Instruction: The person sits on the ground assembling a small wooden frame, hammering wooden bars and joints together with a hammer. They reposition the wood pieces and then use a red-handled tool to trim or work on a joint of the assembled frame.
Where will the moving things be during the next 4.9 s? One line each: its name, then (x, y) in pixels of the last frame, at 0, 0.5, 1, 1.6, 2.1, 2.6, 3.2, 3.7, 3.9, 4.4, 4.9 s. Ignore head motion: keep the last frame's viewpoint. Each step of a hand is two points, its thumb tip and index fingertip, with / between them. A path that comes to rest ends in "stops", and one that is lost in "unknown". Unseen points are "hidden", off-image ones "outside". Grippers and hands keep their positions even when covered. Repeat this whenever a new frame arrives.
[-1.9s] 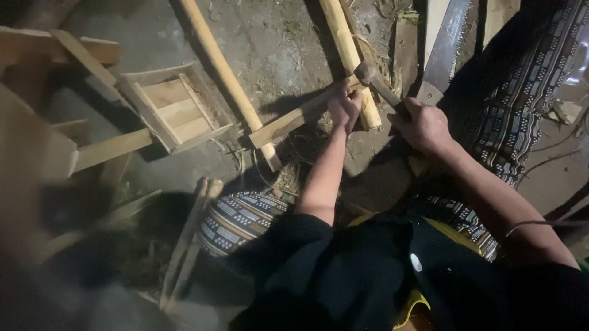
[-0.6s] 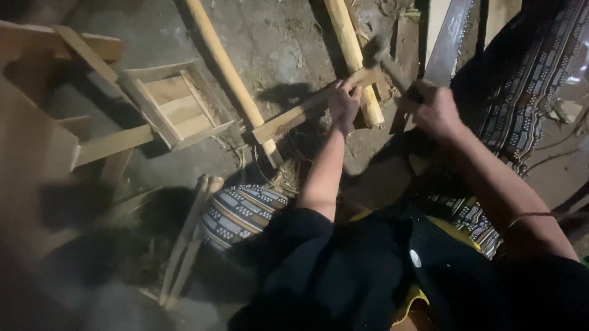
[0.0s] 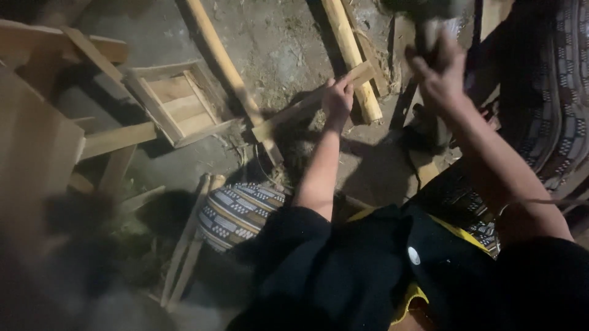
hammer with wooden handle: (429, 37) (386, 88) (385, 92) (385, 85) (386, 85) (440, 54) (439, 54) (434, 57) stops
flat wooden slat: (313, 101) (311, 107) (309, 109) (310, 107) (312, 107) (330, 93) (328, 86) (323, 92) (325, 92) (327, 89) (332, 89)
thick peeled wooden pole: (349, 46) (349, 46) (349, 46) (349, 46) (349, 46) (349, 46) (349, 46) (363, 76) (365, 76) (369, 72) (365, 68)
left hand: (350, 87)/(350, 73) (356, 86)/(343, 84) (343, 80)/(345, 85) (354, 88)/(348, 87) (357, 86)/(345, 85) (268, 111)/(256, 104) (273, 132)/(260, 128) (269, 127)/(261, 127) (268, 126)/(260, 130) (279, 124)/(266, 135) (284, 125)/(275, 128)
right hand: (407, 49)/(414, 32) (385, 102)/(391, 89) (385, 109)/(390, 92) (402, 100)/(404, 91) (388, 103)/(392, 84) (440, 63)/(453, 62) (427, 56)/(437, 45) (371, 115)/(385, 108) (374, 113)/(386, 102) (384, 106)/(391, 93) (387, 102)/(392, 95)

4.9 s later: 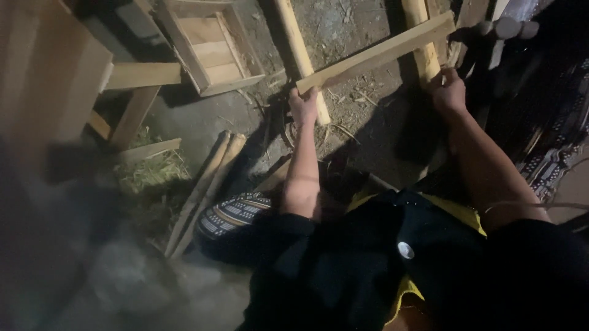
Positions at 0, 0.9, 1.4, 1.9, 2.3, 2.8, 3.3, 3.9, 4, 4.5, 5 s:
flat wooden slat: (375, 55) (379, 51) (382, 54) (382, 52) (390, 48) (380, 55) (381, 50) (369, 60) (369, 60) (364, 62) (362, 68)
thick peeled wooden pole: (421, 32) (422, 4) (422, 4) (422, 4) (422, 4) (422, 4) (422, 4) (422, 4) outside outside outside
left hand: (315, 89)/(306, 91) (316, 98)/(309, 95) (321, 100)/(309, 93) (314, 93)/(308, 89) (309, 92)/(304, 88) (307, 97)/(290, 88) (394, 63)/(390, 43) (410, 56)/(429, 14) (411, 54)/(426, 19) (410, 56)/(418, 25) (422, 57)/(416, 46)
right hand: (434, 79)/(442, 71) (398, 64)/(400, 68) (395, 66)/(398, 73) (388, 74)/(397, 74) (342, 77)/(343, 73) (326, 85)/(327, 86) (444, 66)/(452, 66) (419, 102)/(416, 94) (420, 103)/(417, 96) (420, 104)/(419, 93) (421, 99)/(422, 93)

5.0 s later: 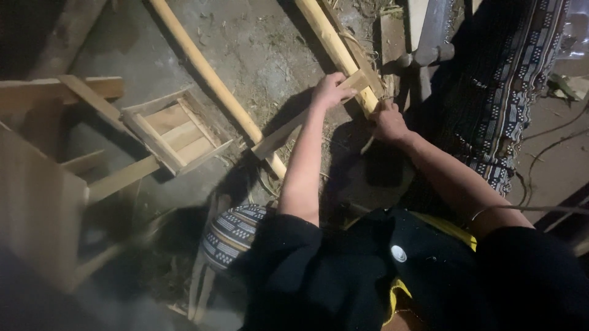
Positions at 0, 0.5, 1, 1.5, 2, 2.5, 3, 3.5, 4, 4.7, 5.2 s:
hammer with wooden handle: (424, 67) (424, 67) (424, 67) (424, 67) (424, 67) (424, 67) (424, 67) (424, 67) (424, 67) (398, 64) (419, 51)
flat wooden slat: (309, 115) (310, 118) (310, 116) (306, 112) (304, 108) (302, 105) (309, 114) (327, 137) (328, 136) (268, 93) (266, 107)
thick peeled wooden pole: (335, 46) (334, 46) (334, 46) (332, 47) (332, 46) (329, 46) (319, 46) stops
left hand: (356, 93)/(350, 84) (355, 95)/(352, 88) (353, 85)/(353, 83) (344, 70)/(348, 72) (342, 70)/(344, 72) (334, 70)/(344, 62) (307, 48)/(337, 36) (313, 58)/(334, 45) (316, 73)/(328, 65) (249, 92)/(236, 71) (235, 104)/(238, 93)
right hand: (371, 126)/(370, 120) (373, 129)/(370, 122) (374, 132)/(370, 121) (372, 132)/(367, 123) (370, 132)/(366, 125) (374, 119)/(376, 113) (368, 129)/(369, 132) (344, 80)/(340, 63) (329, 96)/(325, 83) (398, 79)/(404, 77) (416, 68)/(424, 65)

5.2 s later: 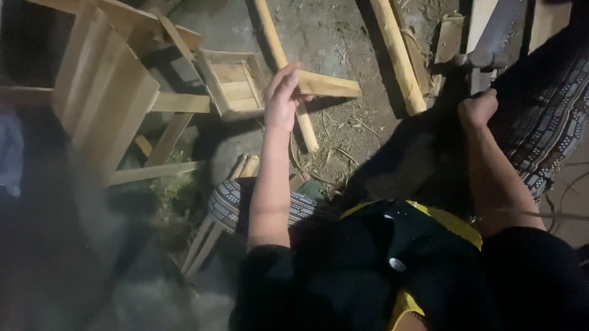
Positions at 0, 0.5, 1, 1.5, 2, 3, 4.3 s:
hammer with wooden handle: (480, 78) (414, 75) (351, 97) (354, 95) (358, 100) (363, 84) (500, 75)
flat wooden slat: (322, 85) (327, 91) (328, 98) (328, 95) (330, 98) (335, 85) (367, 61)
left hand: (296, 76)/(300, 68) (302, 82)/(312, 80) (324, 86)/(335, 92) (314, 81)/(323, 84) (325, 89)/(336, 97) (315, 84)/(325, 81) (363, 44)/(369, 58)
right hand: (471, 95)/(481, 93) (408, 76)/(403, 68) (364, 117)/(358, 90) (365, 115)/(360, 88) (369, 117)/(363, 94) (367, 105)/(365, 82) (461, 62)/(468, 53)

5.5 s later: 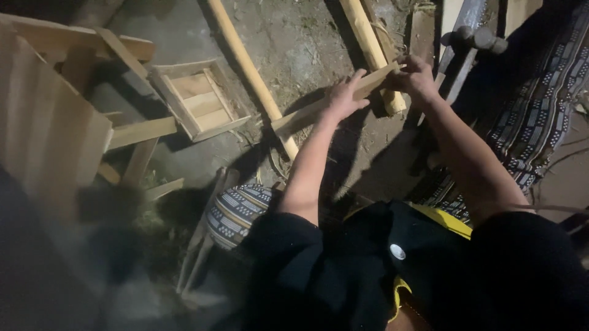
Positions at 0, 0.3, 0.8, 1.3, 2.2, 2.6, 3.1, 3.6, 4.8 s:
hammer with wooden handle: (471, 57) (471, 57) (471, 57) (471, 57) (471, 67) (442, 56) (405, 94) (409, 105) (400, 100)
flat wooden slat: (336, 99) (334, 102) (333, 103) (333, 107) (331, 108) (331, 110) (322, 117) (317, 128) (319, 118)
left hand: (364, 101)/(364, 71) (359, 102)/(365, 75) (361, 103)/(364, 76) (369, 101)/(369, 76) (368, 101)/(364, 77) (363, 104)/(364, 82) (365, 92)/(359, 97) (371, 114)/(364, 100) (367, 103)/(358, 92)
right hand: (395, 72)/(395, 63) (392, 80)/(393, 67) (389, 74)/(390, 67) (416, 80)/(428, 66) (459, 79)/(479, 79) (431, 86)/(433, 65) (411, 117)/(413, 93) (413, 127)/(413, 100) (406, 120)/(406, 98)

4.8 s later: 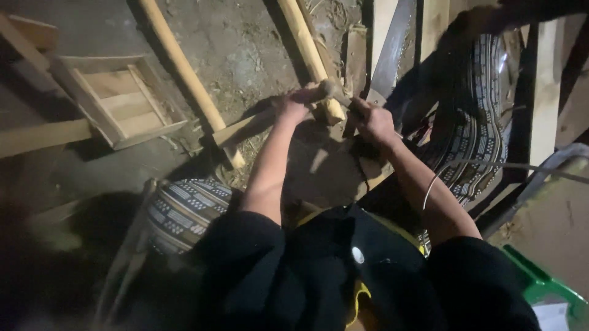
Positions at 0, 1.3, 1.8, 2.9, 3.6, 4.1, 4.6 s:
hammer with wooden handle: (348, 103) (349, 94) (341, 101) (420, 75) stops
flat wooden slat: (270, 116) (272, 112) (269, 111) (281, 104) (281, 99) stops
left hand: (317, 104)/(308, 92) (306, 105)/(308, 86) (303, 104)/(298, 92) (297, 95)/(296, 70) (285, 126)/(286, 130) (285, 124)/(285, 128) (304, 117)/(303, 116)
right hand: (353, 122)/(353, 102) (346, 110)/(354, 86) (344, 118)/(346, 102) (344, 142)/(343, 129) (337, 125)/(347, 132) (331, 138)/(331, 134) (326, 116)/(327, 118)

